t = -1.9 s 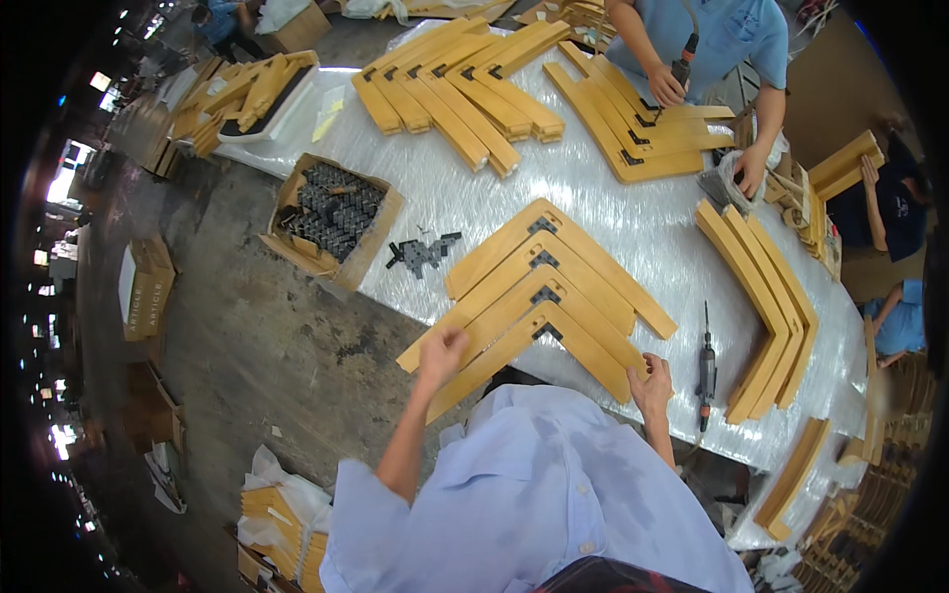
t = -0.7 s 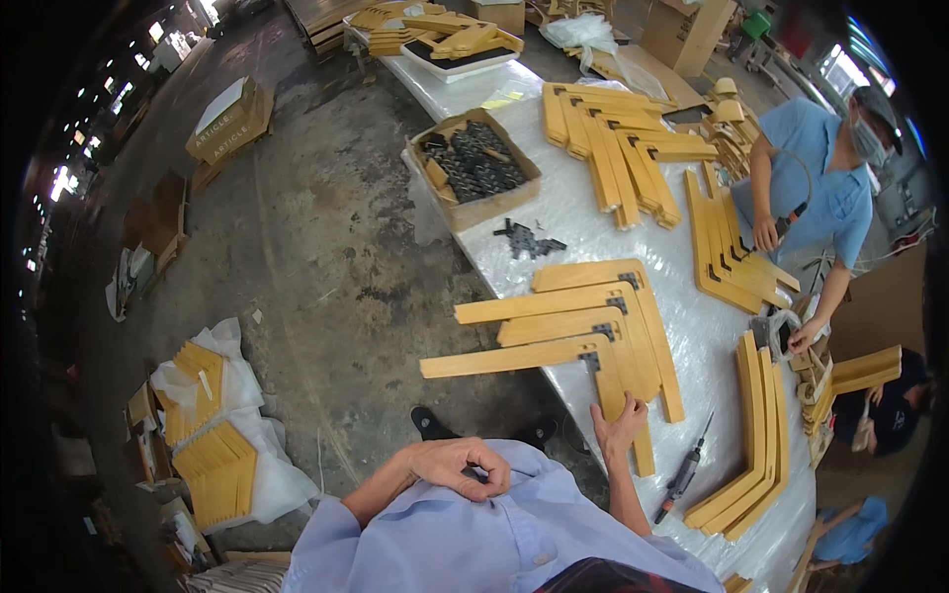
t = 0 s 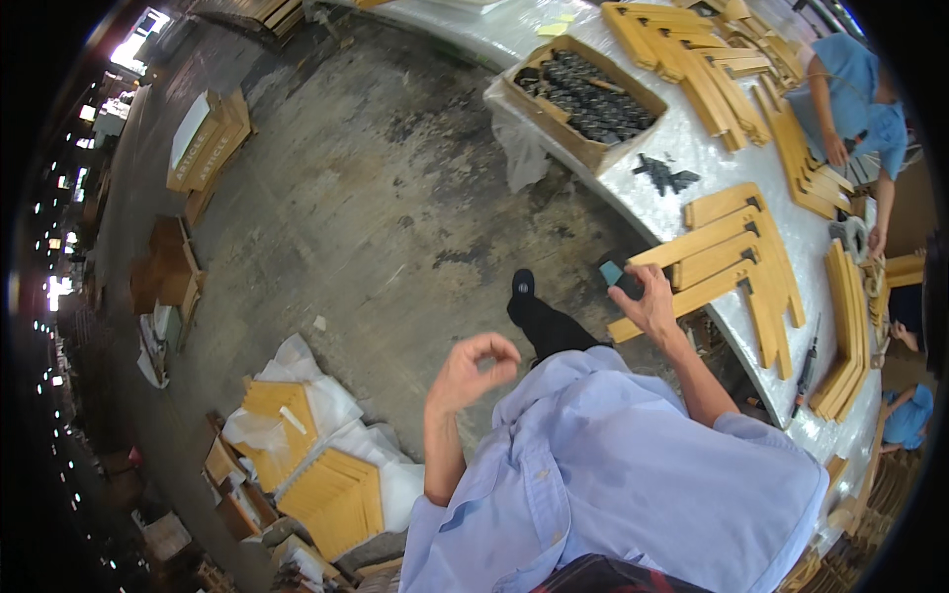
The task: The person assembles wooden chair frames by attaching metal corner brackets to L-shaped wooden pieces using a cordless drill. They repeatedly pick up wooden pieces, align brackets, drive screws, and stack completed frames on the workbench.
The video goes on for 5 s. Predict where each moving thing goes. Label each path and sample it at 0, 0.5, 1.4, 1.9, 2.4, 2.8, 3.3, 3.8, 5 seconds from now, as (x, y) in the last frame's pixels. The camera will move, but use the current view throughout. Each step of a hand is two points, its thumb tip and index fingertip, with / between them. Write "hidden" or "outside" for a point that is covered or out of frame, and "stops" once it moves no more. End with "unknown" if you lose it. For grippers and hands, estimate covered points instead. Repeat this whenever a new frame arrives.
L-shaped wooden frame with black bracket: (618, 21) (618, 21) (618, 21) (618, 21) (604, 39) (601, 38) (602, 40) (587, 27) outside
pair of L-shaped wooden frames: (644, 28) (644, 28) (644, 28) (644, 28) (631, 47) (626, 44) (627, 44) (612, 32) (576, 8)
pair of L-shaped wooden frames: (678, 53) (678, 53) (678, 53) (678, 53) (657, 58) (651, 55) (653, 56) (637, 46) (599, 22)
pair of L-shaped wooden frames: (701, 64) (701, 64) (701, 64) (701, 64) (680, 62) (673, 60) (675, 63) (661, 53) (620, 31)
pair of L-shaped wooden frames: (712, 58) (712, 58) (712, 58) (712, 58) (700, 59) (692, 57) (694, 61) (680, 52) (643, 33)
pair of L-shaped wooden frames: (725, 68) (725, 68) (725, 68) (725, 68) (721, 69) (716, 67) (717, 70) (703, 62) (665, 44)
left hand: (513, 367)/(511, 361) (414, 356)/(410, 365) (449, 29)/(453, 33) (547, 19)/(550, 25) (601, 21)/(592, 26) (606, 28)/(599, 32) (609, 21)/(597, 30) (593, 20)/(578, 26) (558, 11)/(556, 20)
right hand: (613, 290)/(626, 270) (496, 132)/(507, 121) (520, 22)/(530, 37) (688, 40)/(698, 65) (729, 106)/(731, 102) (719, 79)/(731, 104) (723, 83)/(732, 118) (706, 75)/(713, 108) (668, 52)/(685, 80)

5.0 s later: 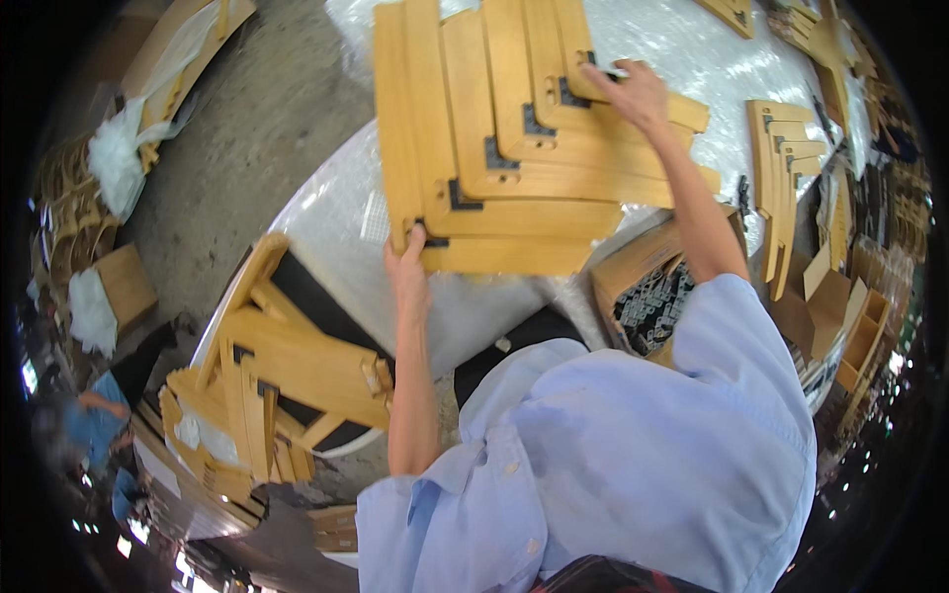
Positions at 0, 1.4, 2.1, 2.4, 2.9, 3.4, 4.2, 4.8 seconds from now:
L-shaped wooden frame with black bracket: (788, 184) (788, 184) (788, 184) (788, 184) (788, 184) (783, 186) (795, 202) (842, 222)
L-shaped wooden frame with black bracket: (790, 152) (790, 152) (790, 152) (790, 152) (790, 152) (790, 152) (747, 126) (802, 164)
L-shaped wooden frame with black bracket: (421, 246) (426, 223) (474, 251) stops
pair of L-shaped wooden frames: (452, 209) (473, 207) stops
pair of L-shaped wooden frames: (497, 173) (521, 167) stops
pair of L-shaped wooden frames: (534, 142) (555, 134) stops
left hand: (417, 228)/(410, 223) (406, 216)/(391, 222) (633, 369)/(628, 354) (740, 367)/(735, 351) (755, 288)/(737, 271) (771, 284)/(753, 271) (776, 283)/(763, 280) (819, 311)/(809, 297)
right hand: (586, 72)/(619, 70) (658, 308)/(680, 293) (685, 407)/(691, 403) (728, 389)/(732, 383) (766, 323)/(774, 311) (755, 276)/(775, 254) (804, 140)/(804, 121) (822, 211)/(823, 202)

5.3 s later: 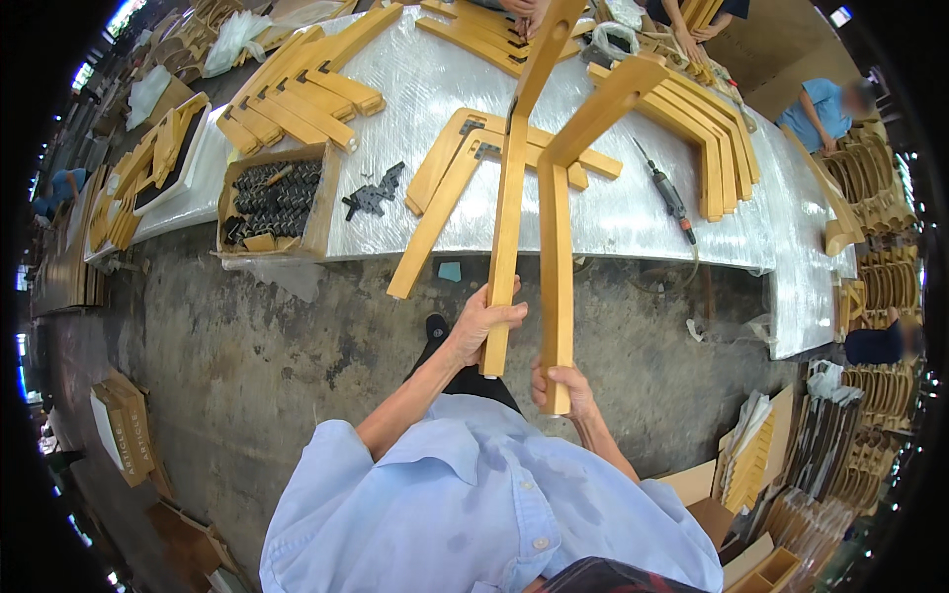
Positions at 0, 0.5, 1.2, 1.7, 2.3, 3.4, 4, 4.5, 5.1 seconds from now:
L-shaped wooden frame with black bracket: (515, 156) (489, 113) (377, 46) (367, 65) (358, 72) (358, 80) stops
L-shaped wooden frame with black bracket: (556, 185) (500, 118) (401, 49) (368, 48) (362, 58) stops
L-shaped wooden frame with black bracket: (466, 163) (466, 163) (466, 163) (466, 163) (466, 163) (466, 163) (466, 163) (471, 182) (464, 234)
L-shaped wooden frame with black bracket: (473, 120) (473, 120) (473, 120) (473, 120) (473, 120) (473, 120) (473, 120) (487, 128) (539, 145)
left hand: (521, 311)/(514, 281) (530, 242)/(529, 228) (449, 93)/(442, 98) (418, 90)/(404, 104) (414, 104)/(392, 119) (409, 125)/(413, 136) (449, 249)/(405, 228) (443, 289)/(425, 271) (437, 352)/(425, 327)
right hand: (551, 369)/(539, 364) (522, 275)/(514, 273) (454, 125)/(448, 122) (425, 106)/(411, 115) (426, 123)/(409, 110) (407, 131)/(402, 112) (567, 194)/(566, 145) (607, 193)/(602, 175) (622, 262)/(617, 266)

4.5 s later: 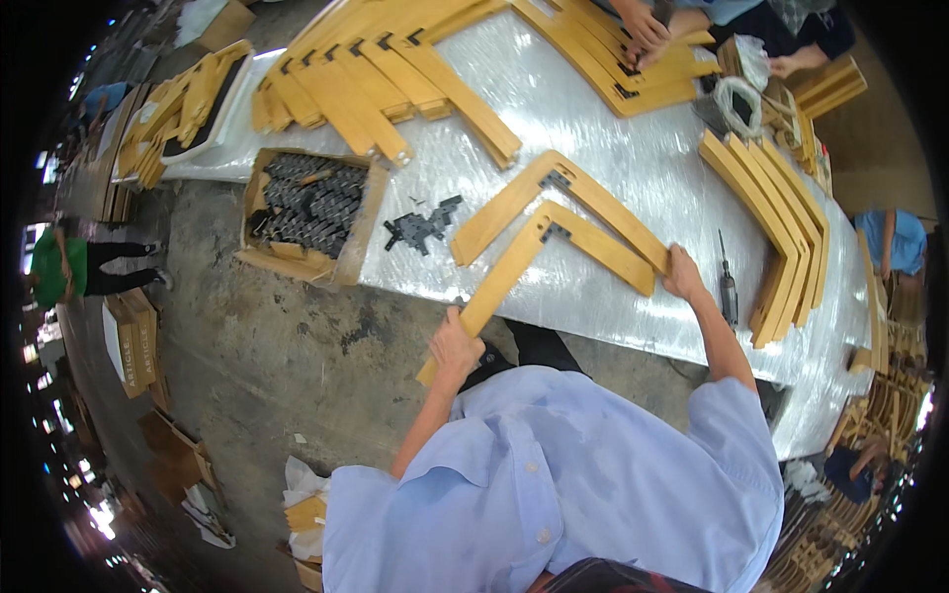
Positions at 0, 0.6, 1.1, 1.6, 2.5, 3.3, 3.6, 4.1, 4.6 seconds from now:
L-shaped wooden frame with black bracket: (531, 237) (509, 309) (554, 224) (573, 248) (479, 74) (465, 69) (471, 75) (457, 65) (461, 72)
L-shaped wooden frame with black bracket: (565, 172) (620, 250) (586, 257) (592, 265) (494, 58) (476, 50) (477, 47) (459, 34) (458, 36)
left hand: (474, 339)/(460, 317) (454, 410)/(447, 378) (565, 337)/(563, 328) (591, 342)/(584, 327) (560, 124)/(533, 130) (506, 204)/(495, 197) (471, 295)/(462, 292) (464, 307)/(458, 303) (475, 313)/(467, 308)
right hand: (668, 275)/(670, 254) (653, 377)/(648, 373) (568, 365)/(558, 359) (556, 385)/(575, 345) (568, 165)/(551, 134) (500, 95)/(515, 93) (457, 60)/(476, 67) (462, 65)/(465, 74) (567, 170)/(574, 164)

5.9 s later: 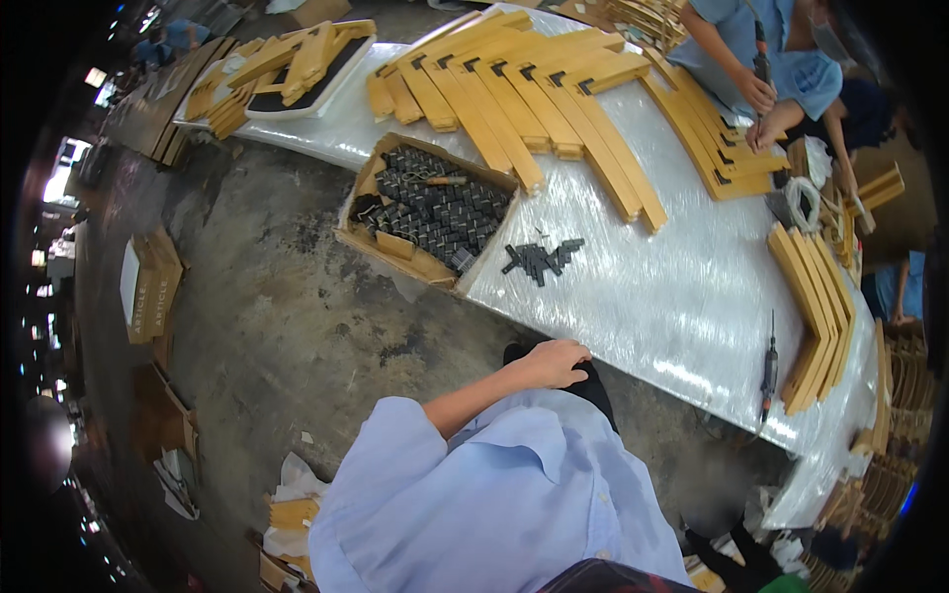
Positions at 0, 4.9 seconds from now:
L-shaped wooden frame with black bracket: (377, 89) (358, 74)
left hand: (580, 375)/(582, 357) (380, 120)/(358, 116)
right hand: (623, 458)/(630, 456) (507, 413)/(527, 415)

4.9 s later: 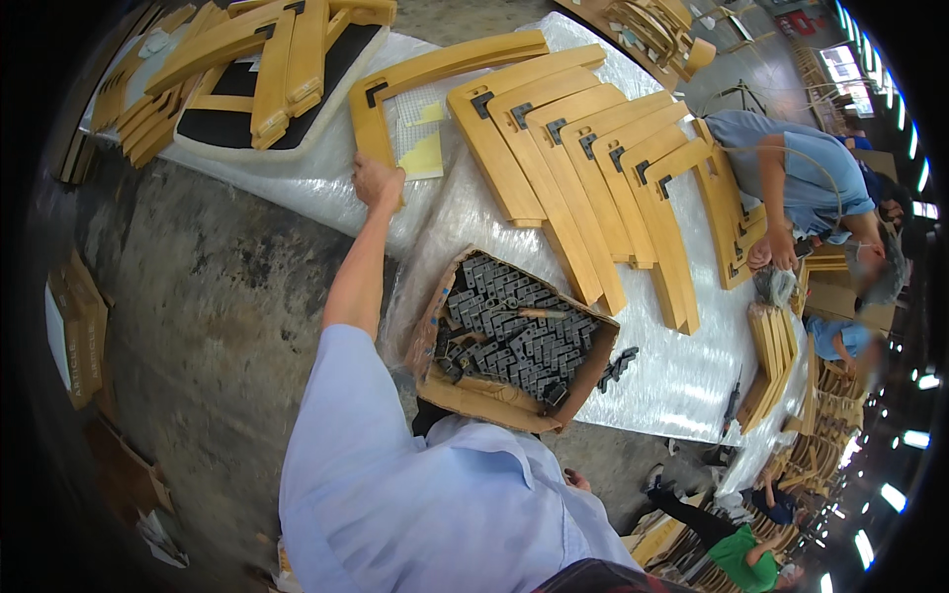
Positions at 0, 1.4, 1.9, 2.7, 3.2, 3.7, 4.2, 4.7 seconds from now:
L-shaped wooden frame with black bracket: (664, 216) (664, 216) (664, 216) (664, 216) (664, 216) (664, 216) (664, 216) (657, 196)
pair of L-shaped wooden frames: (473, 108) (430, 105) (409, 109) stops
pair of L-shaped wooden frames: (523, 148) (523, 148) (523, 148) (523, 148) (523, 148) (511, 146) (512, 144) (498, 144)
left hand: (397, 171)/(361, 158) (426, 105)/(426, 122) (413, 110)/(403, 132) (437, 139)/(402, 112) (538, 159)/(518, 171) (510, 129)/(472, 114) (514, 123)/(479, 105) (502, 124)/(478, 111)

